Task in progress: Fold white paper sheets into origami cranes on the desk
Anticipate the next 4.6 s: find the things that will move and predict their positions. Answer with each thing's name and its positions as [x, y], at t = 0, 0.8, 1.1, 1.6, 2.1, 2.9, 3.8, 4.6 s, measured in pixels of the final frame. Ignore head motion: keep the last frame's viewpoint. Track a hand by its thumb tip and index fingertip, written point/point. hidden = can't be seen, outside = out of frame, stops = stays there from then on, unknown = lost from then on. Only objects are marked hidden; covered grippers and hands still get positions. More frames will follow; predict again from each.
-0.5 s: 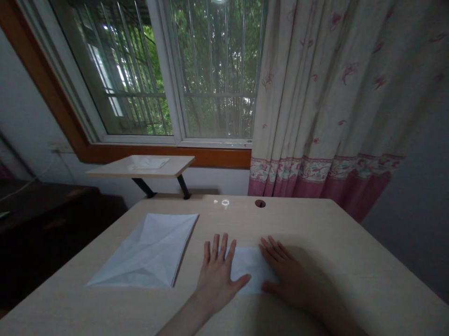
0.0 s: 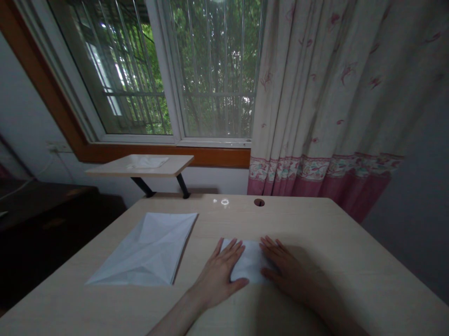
white paper sheet: [252, 262] [252, 260] [252, 265] [252, 279] [253, 272] [251, 268] [254, 266] [256, 262]
left hand: [246, 284]/[247, 248] [245, 267]/[247, 259] [243, 264]/[245, 258] [231, 265]/[242, 256] [230, 258]/[244, 244] [239, 266]/[246, 248] [244, 280]/[251, 258] [250, 304]/[252, 258]
right hand: [264, 270]/[260, 246] [268, 274]/[259, 252] [273, 264]/[261, 254] [281, 266]/[267, 256] [277, 251]/[269, 235] [270, 255]/[264, 235] [272, 250]/[275, 238] [280, 246]/[272, 230]

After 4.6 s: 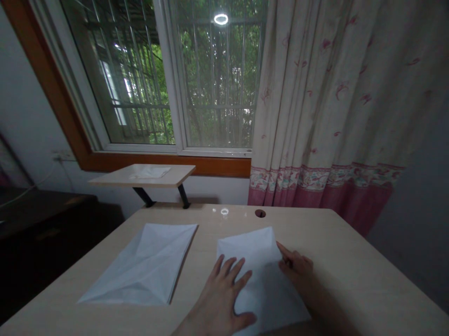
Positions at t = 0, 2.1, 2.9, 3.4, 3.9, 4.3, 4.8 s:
white paper sheet: [258, 278] [251, 305] [245, 305] [245, 307] [254, 303] [253, 289] [254, 289]
left hand: [252, 328]/[254, 274] [221, 254]/[221, 238] [217, 252]/[216, 236] [224, 265]/[231, 246] [232, 273]/[241, 258] [241, 291]/[252, 272] [246, 293]/[256, 270]
right hand: [282, 261]/[274, 244] [272, 287]/[264, 257] [257, 311]/[248, 274] [255, 314]/[245, 279] [268, 290]/[252, 273] [276, 279]/[260, 268] [268, 289]/[255, 268]

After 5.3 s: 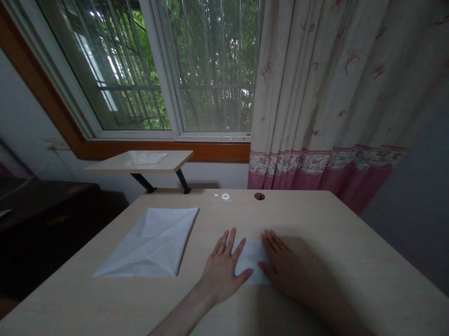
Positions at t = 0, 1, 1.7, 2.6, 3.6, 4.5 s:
white paper sheet: [253, 261] [256, 262] [256, 260] [254, 270] [257, 260] [255, 261]
left hand: [251, 272]/[247, 241] [257, 293]/[255, 246] [241, 265]/[250, 258] [225, 244]/[230, 234] [229, 246]/[236, 236] [248, 273]/[251, 247]
right hand: [263, 263]/[263, 237] [266, 260]/[264, 235] [271, 266]/[261, 246] [282, 257]/[272, 246] [287, 237]/[287, 220] [272, 255]/[261, 244]

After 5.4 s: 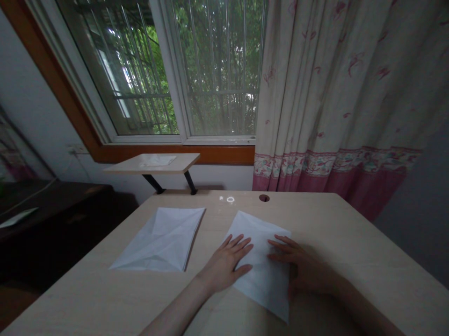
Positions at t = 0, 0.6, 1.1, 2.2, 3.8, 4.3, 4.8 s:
white paper sheet: [260, 261] [260, 257] [261, 255] [266, 275] [270, 272] [270, 271] [266, 275]
left hand: [251, 269]/[256, 247] [241, 262]/[256, 249] [249, 273]/[259, 255] [262, 305]/[269, 264] [264, 298]/[268, 261] [268, 294]/[279, 281] [242, 247]/[248, 237]
right hand: [287, 294]/[270, 257] [283, 280]/[278, 270] [284, 267]/[287, 266] [291, 251]/[291, 253] unknown

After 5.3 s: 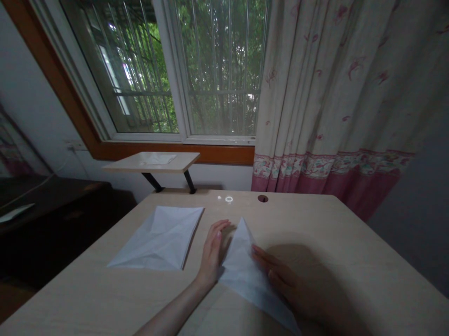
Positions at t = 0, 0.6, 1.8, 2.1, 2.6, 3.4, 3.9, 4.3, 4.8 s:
white paper sheet: [248, 273] [245, 271] [255, 270] [259, 275] [258, 274] stops
left hand: [218, 232]/[229, 225] [233, 239]/[241, 235] [249, 264]/[255, 249] [254, 273]/[258, 253] [252, 268]/[257, 248] [251, 268]/[253, 245] [251, 268]/[249, 242] unknown
right hand: [268, 276]/[254, 257] [261, 289]/[248, 266] [282, 262]/[262, 253] [281, 266]/[262, 256] [269, 272]/[260, 251] [268, 274]/[262, 248] [268, 273]/[264, 246] [269, 273]/[262, 247] [273, 293]/[262, 251]

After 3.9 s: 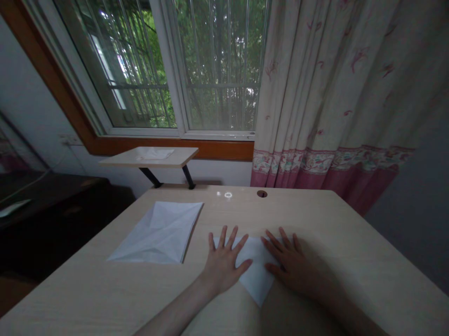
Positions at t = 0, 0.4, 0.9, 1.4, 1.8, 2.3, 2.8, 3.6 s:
white paper sheet: [257, 265] [257, 265] [256, 265] [257, 264] [257, 265] [255, 260] stops
right hand: [267, 266]/[263, 240] [268, 265]/[261, 241] [272, 284]/[261, 245] [272, 265]/[263, 247] [275, 253]/[267, 243] [282, 241]/[280, 221] [283, 242]/[272, 226] [285, 236]/[279, 227]

